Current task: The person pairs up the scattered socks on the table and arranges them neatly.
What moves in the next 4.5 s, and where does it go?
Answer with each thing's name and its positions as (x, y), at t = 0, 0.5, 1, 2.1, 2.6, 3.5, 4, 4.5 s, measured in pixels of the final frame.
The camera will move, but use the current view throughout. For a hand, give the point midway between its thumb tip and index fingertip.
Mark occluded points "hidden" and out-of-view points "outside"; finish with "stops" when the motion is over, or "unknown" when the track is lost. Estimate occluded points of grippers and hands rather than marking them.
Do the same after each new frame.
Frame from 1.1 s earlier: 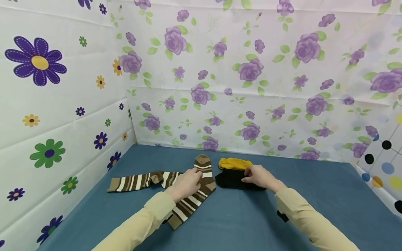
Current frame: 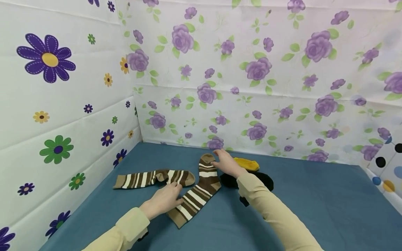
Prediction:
brown and white striped sock: (204, 190) (204, 190) (204, 188) (204, 188) (205, 186) (207, 181) (214, 180) (218, 180)
left hand: (181, 194) (177, 203) (175, 207) (177, 206) (177, 200) (176, 190) (179, 184) (179, 180)
right hand: (210, 157) (205, 157) (204, 157) (204, 155) (207, 148) (220, 142) (230, 141) (240, 145)

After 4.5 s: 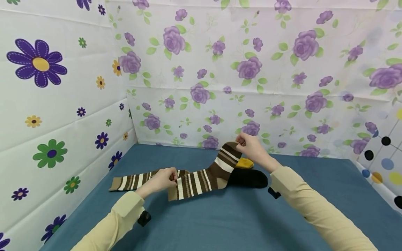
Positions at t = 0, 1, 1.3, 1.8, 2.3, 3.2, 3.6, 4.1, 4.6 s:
brown and white striped sock: (210, 178) (216, 175) (221, 176) (229, 187) (234, 197) (239, 203) stops
left hand: (174, 179) (181, 165) (186, 164) (193, 168) (199, 174) (204, 181) stops
right hand: (233, 143) (256, 155) (263, 161) (271, 172) (276, 183) (281, 190) stops

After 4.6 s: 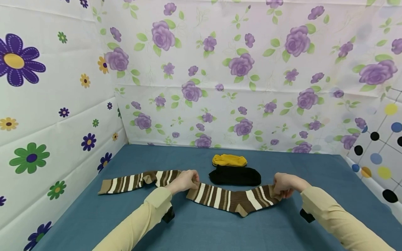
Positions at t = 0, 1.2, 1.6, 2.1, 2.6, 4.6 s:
left hand: (196, 183) (180, 162) (174, 161) (163, 163) (142, 164) (104, 179)
right hand: (273, 190) (255, 170) (243, 163) (227, 162) (217, 162) (180, 172)

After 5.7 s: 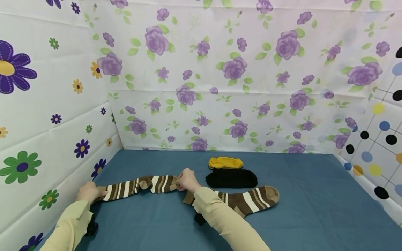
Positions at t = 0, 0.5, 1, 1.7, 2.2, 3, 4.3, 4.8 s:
brown and white striped sock: (139, 185) (139, 185) (140, 187) (147, 188) (155, 182) (171, 174) (203, 171) (212, 176)
left hand: (101, 189) (103, 192) (100, 185) (108, 179) (115, 175) (130, 167) (162, 160) (172, 162)
right hand: (174, 182) (175, 179) (176, 174) (184, 168) (191, 160) (208, 154) (242, 153) (250, 157)

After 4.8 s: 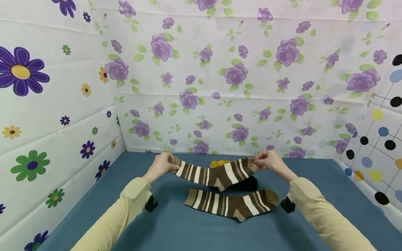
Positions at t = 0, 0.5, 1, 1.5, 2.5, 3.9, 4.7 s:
brown and white striped sock: (213, 176) (221, 183) (229, 190) (232, 197) (233, 204) stops
left hand: (174, 164) (182, 170) (189, 176) (193, 181) (192, 190) (189, 193) (185, 175)
right hand: (251, 160) (259, 166) (265, 171) (270, 177) (271, 186) (269, 192) (266, 173)

